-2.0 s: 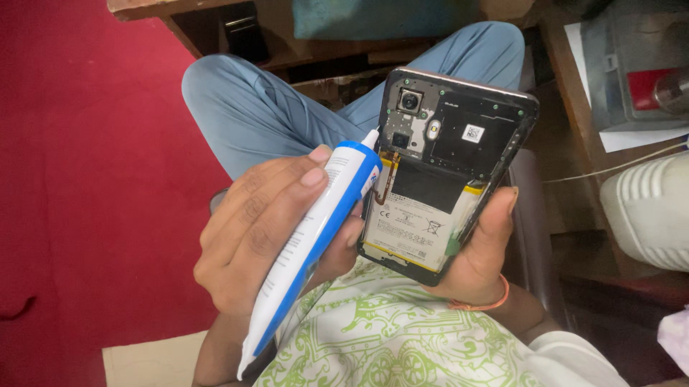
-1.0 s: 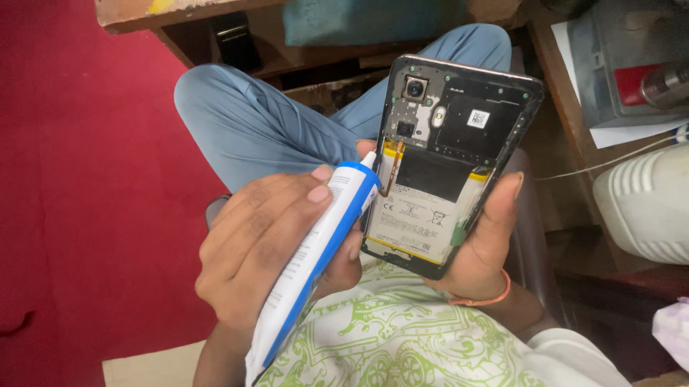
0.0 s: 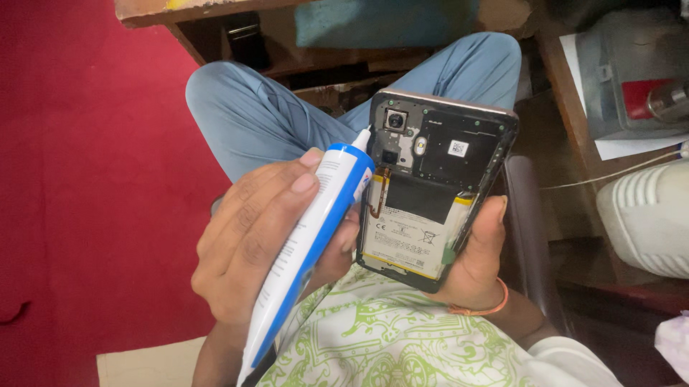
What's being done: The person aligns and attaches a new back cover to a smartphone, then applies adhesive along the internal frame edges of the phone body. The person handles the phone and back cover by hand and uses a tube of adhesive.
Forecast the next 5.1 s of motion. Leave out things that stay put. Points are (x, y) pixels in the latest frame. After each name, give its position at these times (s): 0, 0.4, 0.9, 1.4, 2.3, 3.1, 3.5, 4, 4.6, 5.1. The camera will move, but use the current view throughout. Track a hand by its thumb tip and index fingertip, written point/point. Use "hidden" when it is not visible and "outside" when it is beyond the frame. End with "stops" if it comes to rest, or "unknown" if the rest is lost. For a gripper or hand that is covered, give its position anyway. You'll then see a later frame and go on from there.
blue and white adhesive tube: (305, 248) (301, 238) (302, 251) (306, 238) (304, 236) (346, 243) (320, 234) (354, 248) (340, 245) (365, 250)
smartphone body: (433, 191) (427, 193) (430, 191) (424, 194) (424, 193) (426, 196) (419, 194) (428, 196) (423, 195) (427, 203)
left hand: (356, 210)/(309, 173) (352, 194)/(297, 161) (349, 205)/(305, 172) (360, 204)/(303, 162) (358, 203)/(301, 162) (394, 209)/(349, 171) (368, 199)/(319, 162) (407, 211)/(361, 171) (391, 210)/(345, 167) (415, 214)/(370, 176)
right hand: (507, 199)/(399, 171) (508, 196)/(379, 179) (508, 196)/(390, 176) (504, 195)/(381, 179) (503, 193)/(381, 174) (490, 191)/(398, 169) (490, 193)/(394, 169) (483, 193)/(393, 174) (489, 189)/(396, 169) (475, 196)/(394, 184)

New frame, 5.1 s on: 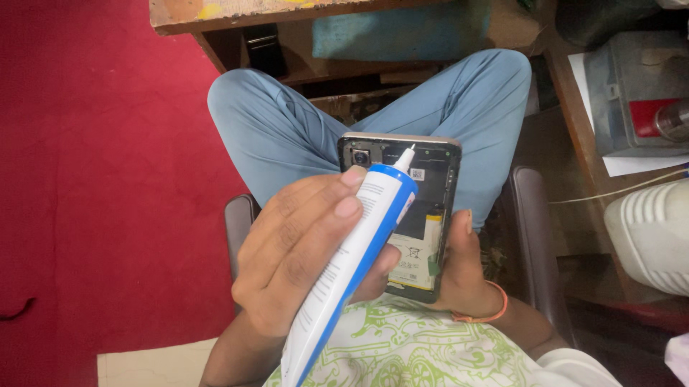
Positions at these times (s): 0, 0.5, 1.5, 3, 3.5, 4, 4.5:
blue and white adhesive tube: (344, 269) (330, 268) (348, 271) (362, 283) (355, 271) (363, 279) (360, 292)
smartphone body: (420, 219) (415, 216) (416, 223) (383, 180) (381, 168) (379, 173) (383, 181)
left hand: (399, 232)/(350, 194) (385, 233)/(338, 194) (401, 237)/(357, 199) (423, 259)/(380, 215) (410, 243)/(364, 199) (420, 260)/(375, 211) (418, 269)/(379, 225)
right hand: (468, 213)/(387, 199) (471, 211)/(385, 192) (463, 215)/(384, 207) (458, 212)/(390, 207) (457, 217)/(382, 213) stops

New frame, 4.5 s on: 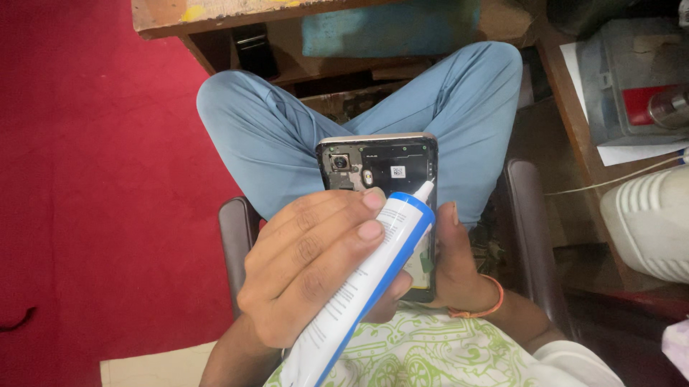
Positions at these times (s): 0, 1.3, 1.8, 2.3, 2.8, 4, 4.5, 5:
blue and white adhesive tube: (357, 286) outside outside outside outside stops
smartphone body: (379, 178) (395, 62) outside outside outside outside outside outside
left hand: (413, 262)/(374, 222) (235, 16)/outside outside outside outside outside outside outside
right hand: (453, 205)/(384, 209) (448, 24)/(364, 26) outside outside outside outside outside outside

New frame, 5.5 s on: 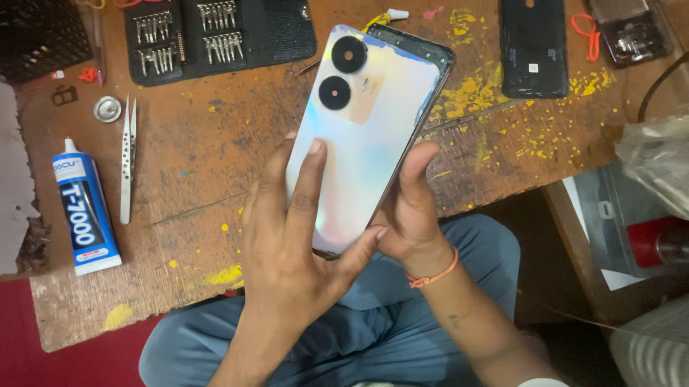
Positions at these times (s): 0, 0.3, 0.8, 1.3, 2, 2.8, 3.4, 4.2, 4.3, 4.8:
smartphone body: (428, 59) (433, 87) (424, 117) (368, 140) (369, 136) (373, 138) (387, 140) (401, 170) (396, 181) (368, 207)
iridescent phone back cover: (364, 142) (367, 138) (369, 133) (368, 135) (369, 133) (373, 136) (387, 140) (404, 170) (399, 181) (372, 217)
left hand: (377, 226)/(313, 143) (380, 230)/(312, 141) (385, 224)/(316, 137) (384, 225)/(318, 136) (388, 225)/(319, 137) (390, 228)/(325, 133) (400, 237)/(342, 143) (394, 238)/(354, 181) (374, 243)/(344, 199) (350, 262)/(322, 238)
right hand: (430, 148)/(354, 129) (430, 149)/(353, 129) (428, 149)/(352, 129) (428, 148)/(351, 132) (428, 149)/(350, 132) (429, 149)/(342, 122) (452, 167)/(356, 98) (477, 201)/(371, 115) (472, 223)/(366, 126) (394, 224)/(381, 187)

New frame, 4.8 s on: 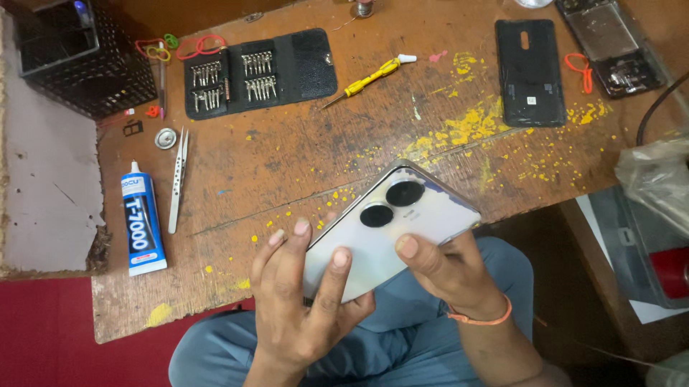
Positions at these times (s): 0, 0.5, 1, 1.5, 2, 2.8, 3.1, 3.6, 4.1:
smartphone body: (382, 226) (389, 233) (398, 246) (395, 265) (373, 280) (401, 243) (406, 228) (418, 212) (457, 196)
iridescent phone back cover: (385, 234) (393, 246) (400, 255) (393, 272) (371, 284) (401, 243) (406, 228) (418, 214) (459, 200)
left hand: (365, 276)/(340, 249) (359, 257)/(330, 211) (359, 261)/(340, 219) (365, 243)/(360, 227) (345, 239)/(351, 215) (337, 276)/(332, 248) (338, 280)/(334, 247) (346, 256)/(331, 216) (374, 248)/(358, 210)
right hand: (406, 242)/(395, 209) (421, 245)/(410, 205) (418, 255)/(407, 213) (391, 282)/(380, 229) (396, 277)/(379, 229) (428, 224)/(415, 185) (437, 207)/(421, 172) (459, 176)/(430, 156) (517, 186)/(495, 149)

